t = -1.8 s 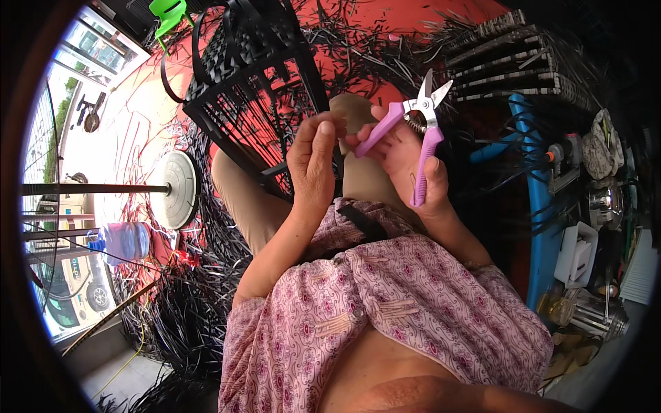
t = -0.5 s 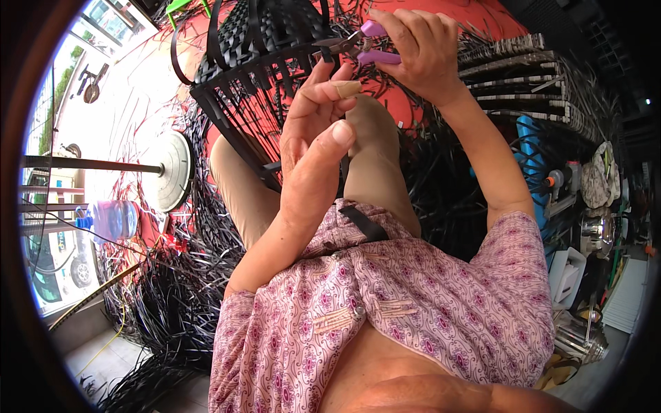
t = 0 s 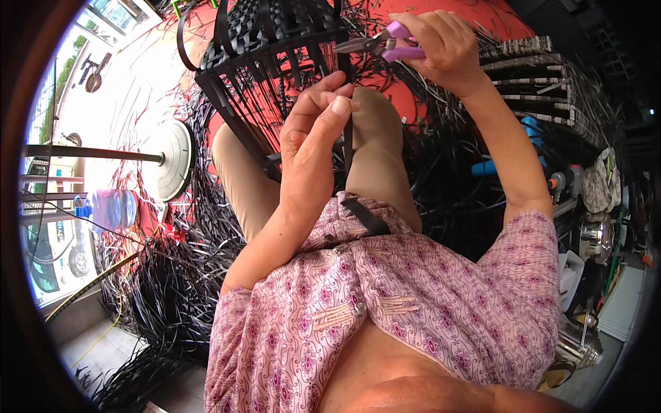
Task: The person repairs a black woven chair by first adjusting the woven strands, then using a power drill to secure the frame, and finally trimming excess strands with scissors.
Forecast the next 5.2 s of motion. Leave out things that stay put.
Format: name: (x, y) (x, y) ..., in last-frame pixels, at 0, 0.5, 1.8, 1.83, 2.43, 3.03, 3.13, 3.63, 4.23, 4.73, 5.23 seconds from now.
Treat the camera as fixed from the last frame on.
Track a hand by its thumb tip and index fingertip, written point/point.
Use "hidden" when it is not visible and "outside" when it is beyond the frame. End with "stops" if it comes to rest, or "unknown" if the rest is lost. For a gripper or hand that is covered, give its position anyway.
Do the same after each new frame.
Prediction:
pink-handled scissors: (382, 44) (374, 38) (350, 41) (349, 41) (365, 61) (335, 44) (331, 42) (332, 41) (329, 42) (311, 43) (320, 44)
black woven chair: (277, 64) (273, 66) (266, 57) (265, 58) (276, 61) (265, 56) (265, 57) (268, 57) (269, 54) (263, 52) (272, 47)
left hand: (347, 108)/(354, 96) (347, 104)/(341, 80) (274, 107)/(313, 61) (274, 107)/(312, 62) (291, 101)/(294, 88) (236, 93)/(267, 78) (233, 93)/(263, 78) (243, 93)/(267, 81) (223, 94)/(253, 84) (201, 96)/(250, 82) (235, 90)/(266, 82)
right hand: (391, 53)/(395, 14) (385, 46)/(391, 2) (365, 52)/(370, 8) (365, 52)/(371, 10) (380, 70)/(380, 31) (352, 54)/(348, 7) (348, 53)/(346, 9) (346, 50)/(358, 23) (352, 54)/(337, 5) (328, 45)/(342, 16) (348, 42)/(352, 27)

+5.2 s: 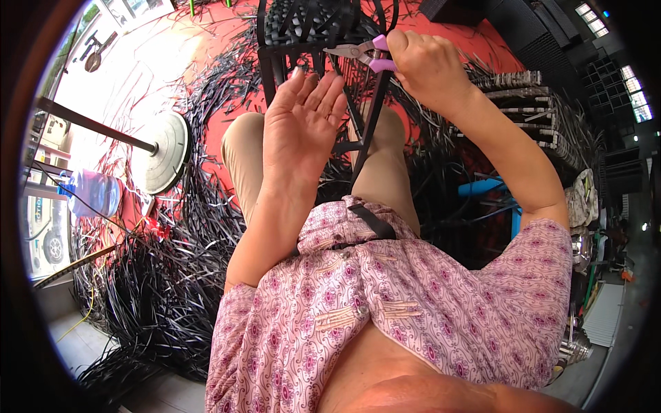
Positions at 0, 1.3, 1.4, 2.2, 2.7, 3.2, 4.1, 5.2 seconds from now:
pink-handled scissors: (368, 53) (364, 53) (360, 51) (348, 47) (347, 49) (345, 57) (329, 46) (317, 48)
black woven chair: (320, 46) (316, 51) (315, 51) (311, 46) (309, 51) (316, 50) (311, 50) (311, 60)
left hand: (294, 72)/(315, 74) (254, 78)/(290, 74) (251, 78)/(290, 73) (240, 79)/(292, 68) (249, 81)/(290, 71) (250, 82)/(282, 64) (243, 81)/(280, 68) (267, 82)/(289, 80)
right hand: (390, 56)/(399, 44) (384, 66)/(389, 30) (380, 66)/(387, 31) (359, 58)/(370, 23) (364, 59)/(372, 33) (368, 67)/(363, 14) (351, 48)/(359, 29) (334, 58)/(349, 33)

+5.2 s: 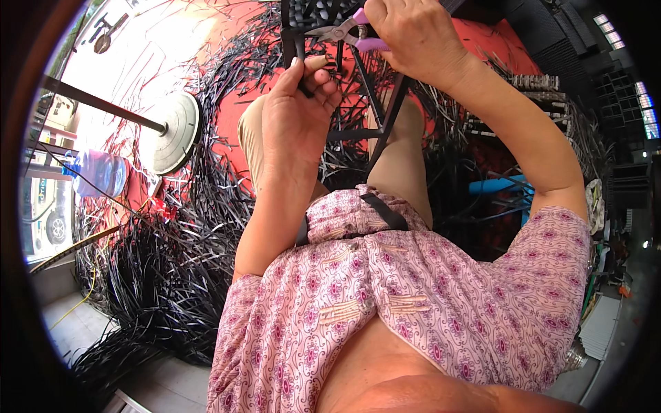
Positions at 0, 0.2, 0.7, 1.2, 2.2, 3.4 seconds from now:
pink-handled scissors: (349, 32) (353, 35) (361, 38) (354, 36) (340, 40) (387, 104)
black woven chair: (340, 43) (343, 45) (344, 43) (341, 41) (335, 33) (352, 61)
left hand: (294, 62)/(317, 62) (297, 60)/(318, 59) (294, 54)/(312, 56) (290, 48)/(308, 48) (285, 46)/(305, 43) (309, 137)/(313, 155)
right hand: (366, 44)/(384, 20) (378, 50)/(391, 28) (376, 51)/(395, 19) (375, 43)/(388, 18) (343, 51)/(365, 13) (394, 124)/(408, 63)

